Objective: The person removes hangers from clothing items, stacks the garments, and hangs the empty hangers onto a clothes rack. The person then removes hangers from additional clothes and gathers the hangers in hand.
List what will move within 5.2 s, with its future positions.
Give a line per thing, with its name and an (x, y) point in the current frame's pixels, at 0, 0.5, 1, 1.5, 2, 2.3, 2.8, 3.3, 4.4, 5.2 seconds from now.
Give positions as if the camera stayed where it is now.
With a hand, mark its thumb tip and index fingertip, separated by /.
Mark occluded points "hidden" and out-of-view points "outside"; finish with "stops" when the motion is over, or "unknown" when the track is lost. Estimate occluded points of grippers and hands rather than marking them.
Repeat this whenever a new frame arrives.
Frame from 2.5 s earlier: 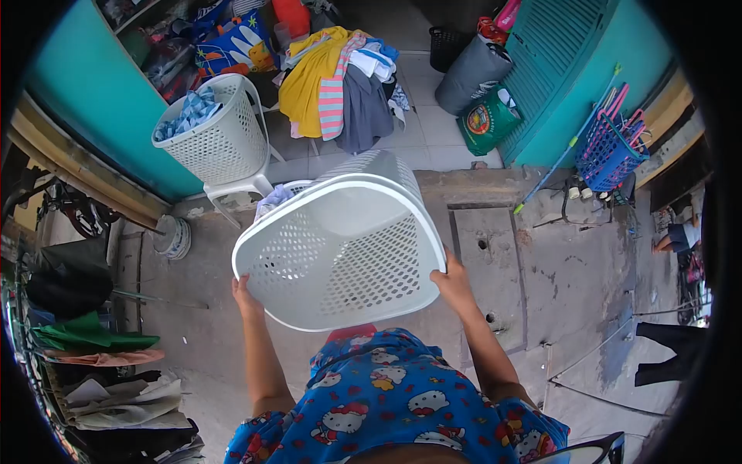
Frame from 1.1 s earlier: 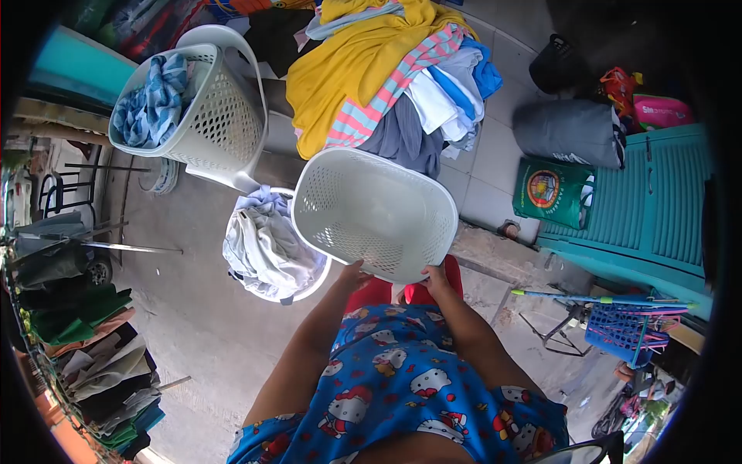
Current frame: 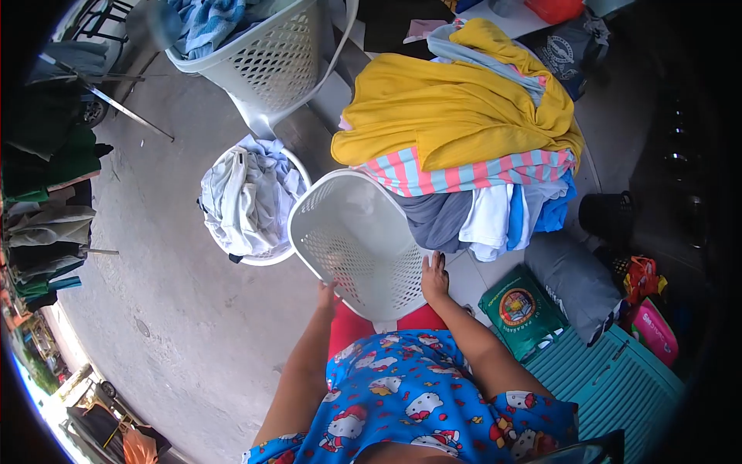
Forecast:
yellow garment: (446, 104) (446, 104) (465, 96) (446, 147) (461, 144) (477, 114) (408, 133) (410, 147) (417, 121) (361, 271)
pink and grey striped garment: (464, 174) (464, 174) (464, 174) (430, 172) (381, 170) (429, 110) (410, 240) (418, 237) (434, 224) (418, 263)
green and dark hanger bunch: hidden hidden hidden (544, 168) (555, 164) (472, 168) (329, 364) (323, 332) (311, 364) (348, 361)
pale grey-blue shirt: (481, 56) (481, 56) (481, 56) (481, 56) (481, 56) (481, 56) (481, 56) (481, 56) (481, 56) (482, 87)
left hand: (338, 282)/(324, 276) (345, 303)/(340, 292) (470, 172)/(454, 147) (491, 157)/(480, 138) (553, 194)/(544, 158) (522, 218)/(507, 183) (361, 377)/(359, 366) (305, 323)/(302, 316) (259, 383)/(253, 375) (287, 356)/(279, 340)
right hand: (428, 271)/(428, 255) (501, 259)/(500, 257) (563, 127)/(571, 114) (500, 263)/(494, 244) (563, 171)/(558, 164) (597, 215)/(591, 182) (386, 316)/(298, 316) (342, 326)/(342, 298) (472, 197)/(478, 188) (526, 92)/(536, 83)

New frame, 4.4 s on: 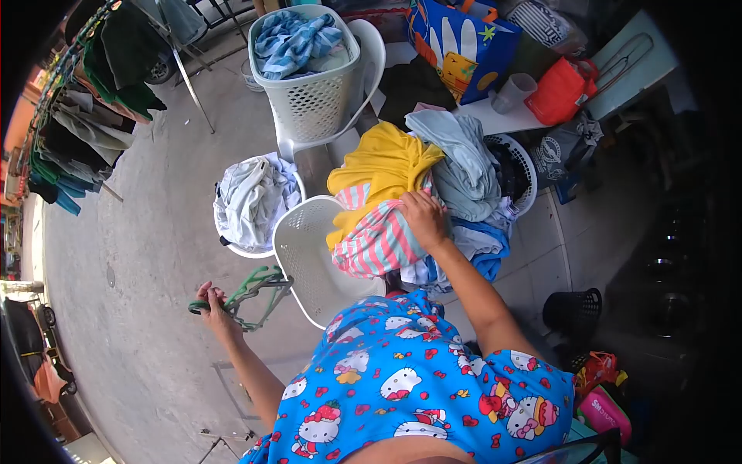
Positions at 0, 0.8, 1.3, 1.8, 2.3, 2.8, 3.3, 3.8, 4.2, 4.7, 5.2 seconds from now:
yellow garment: (383, 162) (339, 230) stops
pink and grey striped garment: (377, 238) (351, 244) hidden hidden hidden hidden hidden hidden hidden hidden hidden
green and dark hanger bunch: (253, 296) (279, 293) (312, 285) (325, 287) (255, 261) (195, 296) (214, 270) (289, 280) (253, 295) (299, 296) (270, 261)
pale grey-blue shirt: (461, 160) (448, 160) (420, 205) (377, 225) (368, 234) (313, 248) (290, 265) (345, 264) stops
white plastic hanger: hidden hidden hidden hidden (379, 179) (326, 203) (259, 214) (298, 227) (318, 234) (307, 262) (262, 223)
left hand: (209, 290)/(208, 283) (243, 262)/(242, 253) (293, 247)/(295, 234) (320, 255)/(322, 241) (303, 269)/(307, 261) (229, 290)/(229, 281) (266, 261)/(273, 247) (272, 267)/(276, 240) (234, 282)/(247, 257) (283, 240)/(277, 230) (242, 224)/(229, 202)
right hand: (398, 210)/(403, 204) (477, 163)/(488, 158) (356, 256)/(361, 231) (405, 164)/(409, 162) (385, 167)/(385, 162) (346, 191)/(334, 192) (323, 246)/(304, 243) (328, 227)/(320, 218) (349, 191)/(347, 187) (266, 220)/(238, 194) (420, 183)/(418, 173)

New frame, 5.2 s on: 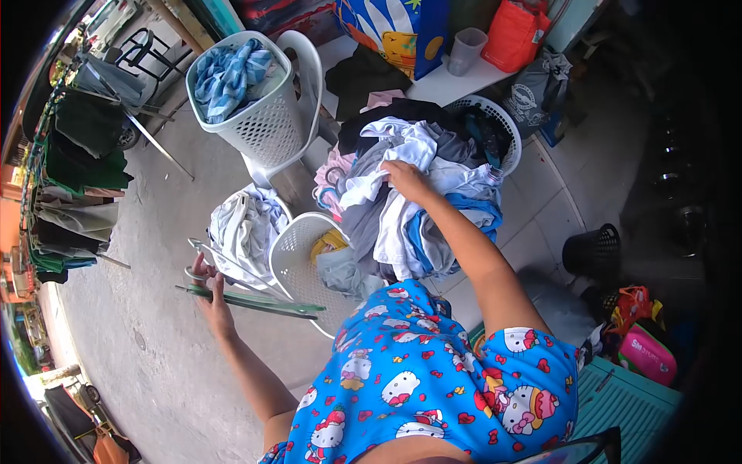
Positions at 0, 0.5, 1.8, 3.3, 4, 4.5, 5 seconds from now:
green and dark hanger bunch: (255, 302) (274, 292) (358, 266) (300, 314) (330, 292) (338, 304) (315, 303)
white plastic hanger: (238, 269) (250, 281) (335, 240) (278, 280) (319, 259) (337, 279) (294, 274)
black plastic hanger: hidden hidden hidden hidden (382, 264) (379, 255) (366, 242)
white shirt: (394, 162) (404, 165) (418, 173) (553, 105) (546, 92) (403, 165) (438, 170)
dark grey garment: (365, 220) (365, 220) (365, 220) (441, 100) (473, 104) (382, 148) (392, 144)
left hand: (219, 275)/(204, 259) (222, 277)/(194, 261) (395, 232)/(385, 206) (293, 286)/(292, 266) (368, 253)/(363, 234) (367, 258)/(368, 251) (330, 258)/(329, 254)
right hand: (386, 178)/(382, 169) (368, 207)/(370, 203) (478, 176)/(499, 164) (493, 55)/(503, 34) (534, 75)/(524, 64) (412, 178)/(407, 150) (474, 158)/(471, 152)

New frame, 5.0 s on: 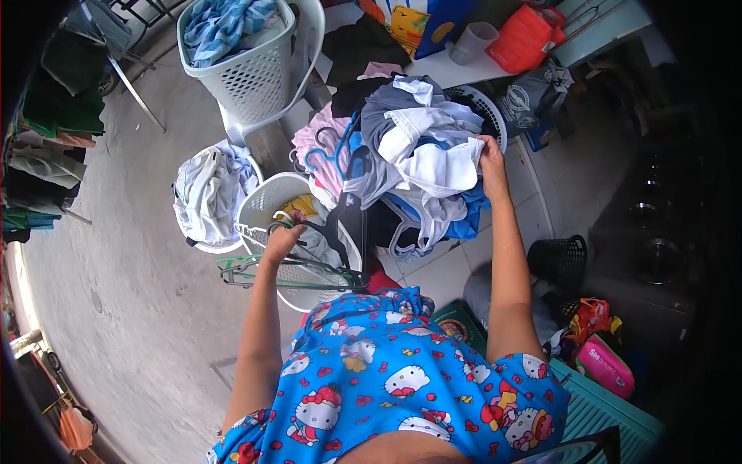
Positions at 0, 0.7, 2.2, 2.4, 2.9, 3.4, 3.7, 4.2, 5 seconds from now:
green and dark hanger bunch: (284, 275) (273, 251) (254, 286) (242, 280) (254, 275) (249, 280) (228, 289) (284, 377) (249, 336)
white plastic hanger: (264, 241) (252, 210) (225, 253) (218, 259) (258, 223) (266, 199) (237, 277) hidden hidden
black plastic hanger: (345, 215) (343, 204) (289, 198) (313, 208) (293, 234) (285, 199) (257, 277) hidden hidden
white shirt: (435, 151) (425, 131) stops
left hand: (305, 227)/(304, 223) (310, 210)/(303, 205) (238, 243)/(237, 228) (237, 246)/(224, 218) (277, 257)/(260, 215) (261, 275)/(254, 236) (269, 268)/(247, 239) (285, 341)/(262, 344) (227, 322)/(217, 308)
right hand: (475, 146)/(473, 140) (358, 191)/(362, 185) (278, 222)/(262, 207) (298, 212)/(296, 206) (285, 241)/(287, 238) (297, 215)/(300, 210) (281, 286)/(276, 261) (301, 320)/(284, 321) outside

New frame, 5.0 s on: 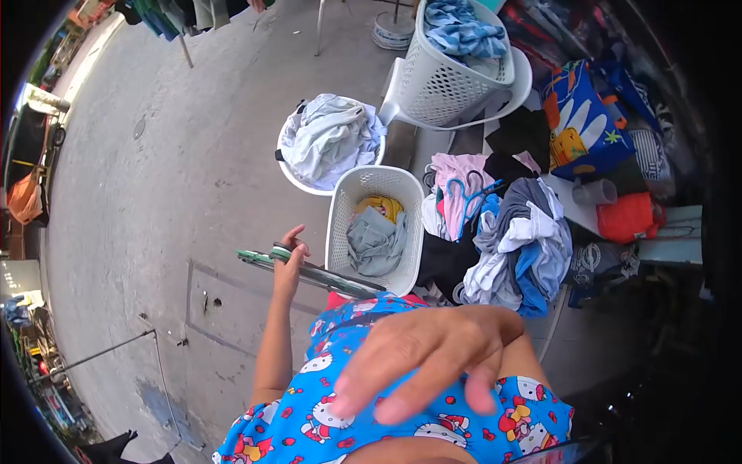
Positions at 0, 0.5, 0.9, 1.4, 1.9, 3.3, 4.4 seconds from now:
green and dark hanger bunch: (311, 274) (374, 247) (397, 245) (415, 243) (480, 244) (439, 246) (380, 232)
white shirt: (536, 226) (536, 226) (548, 249) (621, 228) (606, 211) (527, 235) (527, 235)
dark grey garment: (512, 209) (512, 209) (512, 209) (577, 219) (521, 209) (463, 193) (463, 193)
blue and grey garments: (516, 278) (516, 278) (516, 278) (516, 278) (536, 274) (454, 255) (397, 274)
left hand: (303, 247)/(301, 228) (387, 220)/(392, 214) (417, 229)/(422, 221) (435, 236)/(447, 202) (513, 248)/(521, 221) (454, 259)/(484, 202) (386, 191)/(383, 176)
right hand: (499, 405)/(390, 425) (603, 272)/(598, 249) (509, 244)/(541, 232) (624, 258)/(631, 248) (632, 245)/(631, 241) (547, 271)/(556, 264) (494, 324)/(488, 303)

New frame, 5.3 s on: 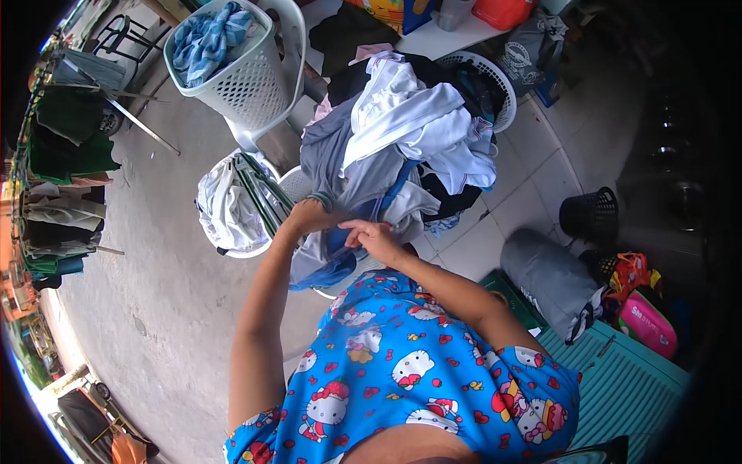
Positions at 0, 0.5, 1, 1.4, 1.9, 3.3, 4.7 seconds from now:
green and dark hanger bunch: (264, 195) (245, 253) (172, 326) (245, 318) (255, 303) (279, 287) (263, 290)
blue and grey garments: (348, 226) (316, 240) (319, 234) (323, 223) (341, 219) (347, 212) (330, 222)
lavender and grey hanger pair: hidden (330, 258) (298, 220) (293, 233) (315, 216) (341, 187) (271, 139)
left hand: (344, 219)/(326, 219) (286, 238)/(287, 234) (213, 295)/(208, 275) (277, 292)/(270, 265) (295, 277)/(289, 266) (293, 266)/(292, 254) (232, 276)/(236, 273)
right hand: (357, 240)/(341, 226) (332, 231)/(324, 231) (308, 222)/(308, 207) (320, 220)/(310, 216) (325, 214)/(322, 202) (379, 165)/(384, 161) (408, 102)/(405, 112)

